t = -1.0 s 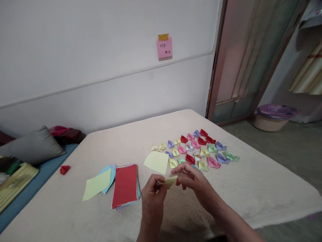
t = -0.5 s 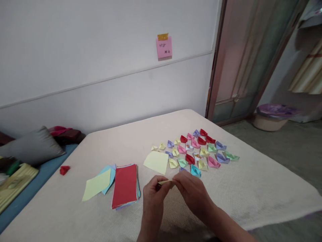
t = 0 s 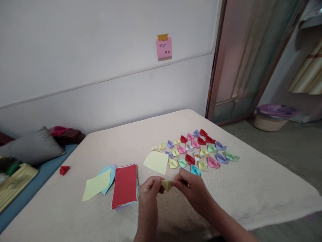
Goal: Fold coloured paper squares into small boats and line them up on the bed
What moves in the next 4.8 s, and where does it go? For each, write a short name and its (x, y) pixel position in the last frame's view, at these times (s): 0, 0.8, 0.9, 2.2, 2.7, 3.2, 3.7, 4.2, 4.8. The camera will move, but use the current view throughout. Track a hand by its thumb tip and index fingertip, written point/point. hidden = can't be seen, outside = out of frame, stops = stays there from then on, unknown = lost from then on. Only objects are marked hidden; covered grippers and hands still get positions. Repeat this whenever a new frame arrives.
small yellow paper boat: (167, 184) (170, 181) (170, 181) (173, 189) (173, 187) (173, 184) (171, 181) (170, 180) (168, 180)
left hand: (161, 178)/(165, 183) (171, 183)/(174, 186) (171, 183)/(174, 187) (171, 182)/(175, 180) (170, 184)/(168, 184) (178, 194)/(172, 181) (170, 184)/(170, 181) (166, 183)/(169, 181) (166, 183)/(172, 182)
right hand: (172, 180)/(178, 187) (176, 181)/(176, 182) (176, 181)/(176, 182) (173, 183)/(177, 194) (174, 181)/(174, 185) (174, 177)/(179, 184) (177, 184)/(176, 177) (174, 182)/(174, 177) (173, 183)/(169, 182)

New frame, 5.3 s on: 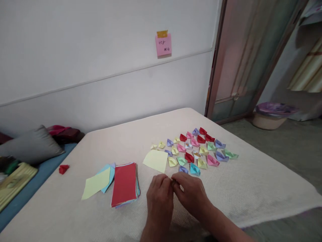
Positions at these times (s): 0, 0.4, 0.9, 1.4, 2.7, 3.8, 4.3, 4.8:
small yellow paper boat: (170, 179) (171, 181) (173, 182) (170, 178) (170, 182) (172, 186) stops
left hand: (170, 182)/(174, 183) (170, 183)/(175, 184) (169, 182)/(173, 183) (166, 181)/(171, 178) (168, 182)/(167, 176) (170, 184)/(171, 192) (168, 184)/(169, 192) (172, 193)/(175, 190)
right hand: (176, 182)/(174, 185) (176, 180)/(176, 187) (179, 175)/(178, 180) (174, 176)/(171, 175) (175, 178)/(172, 172) (176, 181)/(172, 175) (175, 183)/(171, 177) (177, 185)/(170, 177)

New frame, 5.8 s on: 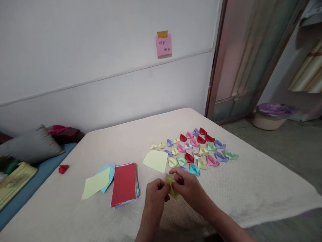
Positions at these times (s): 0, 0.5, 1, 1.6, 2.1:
small yellow paper boat: (171, 186) (166, 180) (168, 178) (165, 178) (214, 154)
left hand: (169, 185)/(169, 192) (164, 180)/(164, 187) (167, 181)/(168, 188) (166, 178)/(163, 175) (164, 179)/(161, 177)
right hand: (175, 183)/(170, 176) (174, 180)/(173, 178) (172, 181)/(173, 190) (171, 182)/(171, 187) (223, 154)/(219, 157)

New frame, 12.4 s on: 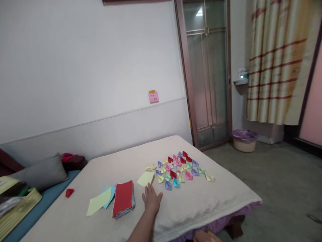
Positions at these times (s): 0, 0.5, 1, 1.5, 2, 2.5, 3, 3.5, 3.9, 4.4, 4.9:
pale yellow paper sheet: (146, 179) outside outside hidden hidden hidden hidden hidden hidden hidden hidden
left hand: (160, 193)/(153, 185) outside/(134, 236) outside unknown

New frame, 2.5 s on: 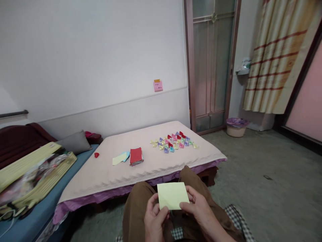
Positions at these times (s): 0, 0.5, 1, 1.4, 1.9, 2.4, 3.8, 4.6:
pale yellow paper sheet: (173, 196) (175, 207) (175, 202) (169, 202) (171, 204) (172, 203) (171, 200) (172, 198)
left hand: (169, 205)/(160, 195) (170, 209)/(168, 201) (171, 210)/(168, 203) (166, 212)/(166, 202) (173, 216)/(168, 203) (167, 214)/(160, 197) (171, 213)/(167, 208) (169, 208)/(155, 194)
right hand: (181, 206)/(177, 192) (182, 205)/(183, 202) (180, 201)/(184, 202) (185, 209)/(178, 205) (190, 221)/(179, 210) (182, 211)/(181, 210) (179, 204)/(186, 206) (180, 208)/(180, 194)

